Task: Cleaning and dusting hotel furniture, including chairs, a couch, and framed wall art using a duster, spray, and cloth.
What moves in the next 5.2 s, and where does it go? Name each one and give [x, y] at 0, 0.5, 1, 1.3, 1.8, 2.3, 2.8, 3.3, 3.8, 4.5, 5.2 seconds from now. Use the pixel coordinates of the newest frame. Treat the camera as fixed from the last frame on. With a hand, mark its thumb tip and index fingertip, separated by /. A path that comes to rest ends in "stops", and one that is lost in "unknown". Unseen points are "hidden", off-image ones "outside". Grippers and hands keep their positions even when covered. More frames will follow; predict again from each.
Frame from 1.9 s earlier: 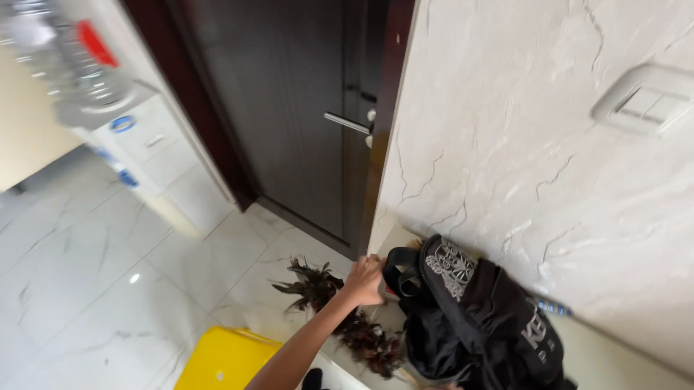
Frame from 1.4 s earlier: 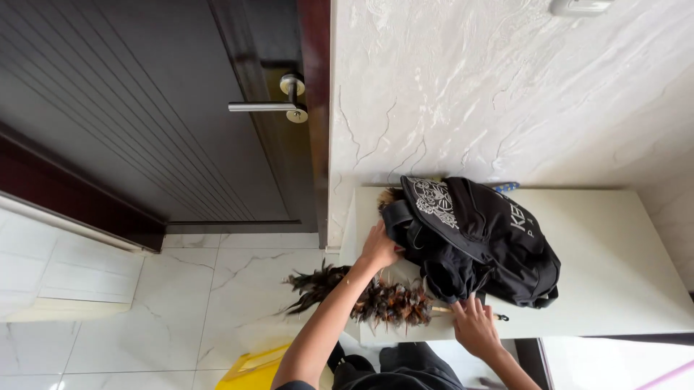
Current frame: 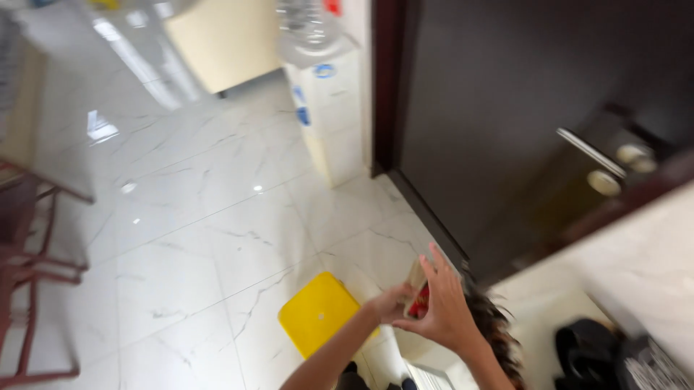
deck of cards with red and yellow face: [418, 292] [284, 321] [250, 349] [232, 363] [170, 374] outside [115, 296] [78, 221] [27, 135] [19, 79] [3, 35]
left hand: [416, 290]/[432, 290] [309, 309]/[319, 305] [275, 334]/[289, 323] [252, 346]/[268, 336] [209, 351]/[227, 339] [160, 381]/[185, 368] [161, 291]/[174, 286] [121, 229]/[131, 232] [60, 146]/[64, 149] [51, 111]/[54, 113] [19, 53]/[29, 56]
right hand: [397, 321]/[424, 255] [292, 344]/[279, 285] [272, 368]/[241, 343] [257, 374]/[215, 357] [189, 388]/[154, 353] outside/[120, 385] [129, 305]/[114, 286] [92, 233]/[78, 225] [61, 153]/[54, 142] [30, 85]/[28, 85] [23, 50]/[29, 55]

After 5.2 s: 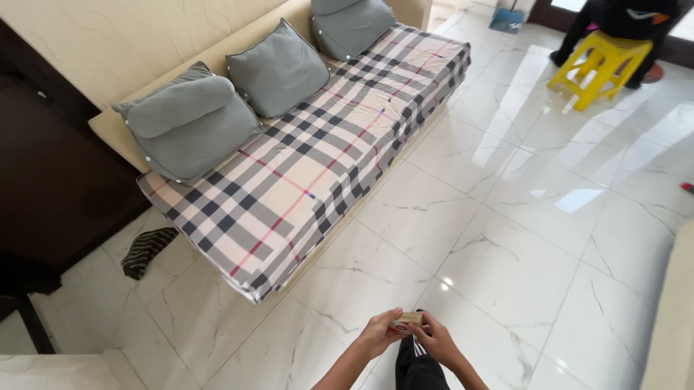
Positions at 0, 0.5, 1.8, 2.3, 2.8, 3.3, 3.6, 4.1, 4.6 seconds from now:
deck of cards with red and yellow face: [407, 321] [404, 168] [409, 56] [411, 56] [412, 35] hidden hidden hidden hidden
left hand: [398, 310]/[404, 316] [400, 179]/[401, 183] [409, 79]/[389, 71] [400, 117]/[397, 120] [386, 100]/[387, 107] [320, 108]/[302, 120] [351, 222]/[338, 224] [332, 313]/[332, 321] outside
right hand: [407, 323]/[407, 317] [404, 172]/[400, 180] [403, 75]/[409, 79] [411, 74]/[418, 64] [384, 67]/[381, 62] [317, 111]/[314, 134] [354, 142]/[334, 164] [283, 304]/[285, 331] outside

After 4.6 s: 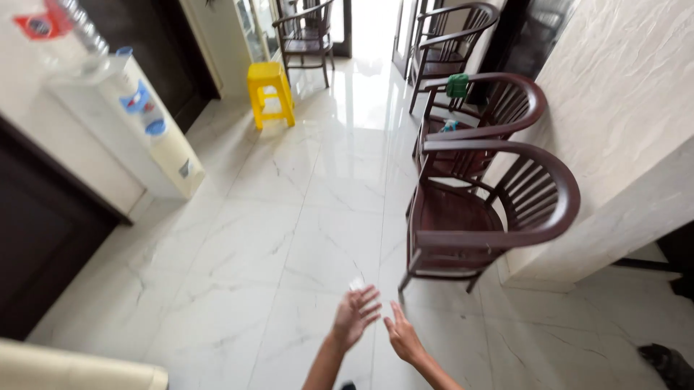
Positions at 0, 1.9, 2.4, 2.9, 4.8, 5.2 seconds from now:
blue spray bottle: [449, 127] [449, 127] [449, 127] [449, 127] [450, 126] [464, 44]
green checked cloth: [458, 86] [458, 86] [458, 86] [458, 86] [437, 82] [424, 47]
right hand: [386, 317]/[393, 301] [391, 135]/[394, 137] [423, 102]/[425, 107] [425, 130]/[427, 136] [463, 136]/[464, 144] [462, 57]/[466, 61]

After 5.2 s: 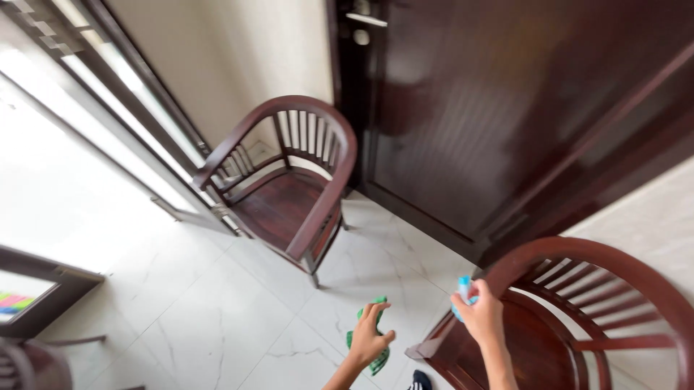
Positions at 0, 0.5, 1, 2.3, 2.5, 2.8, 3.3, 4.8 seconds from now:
blue spray bottle: [465, 298] [302, 227] [245, 213] [262, 168] [266, 159] [283, 199] [292, 221] [296, 220]
green checked cloth: [369, 337] [262, 235] [226, 227] [266, 188] [274, 180] [287, 197] [279, 221] [275, 223]
dark wooden armchair: [286, 190] [286, 190] [286, 190] [318, 200] [336, 206] [352, 223] [363, 243] [366, 237]
left hand: [390, 332]/[389, 308] [301, 242]/[294, 225] [245, 194]/[239, 188] unknown
right hand: [452, 294]/[466, 296] [296, 227]/[300, 225] [345, 207]/[357, 208] [368, 254]/[359, 266] [394, 272]/[389, 285] [417, 292]/[409, 304] [431, 300]/[424, 310] unknown

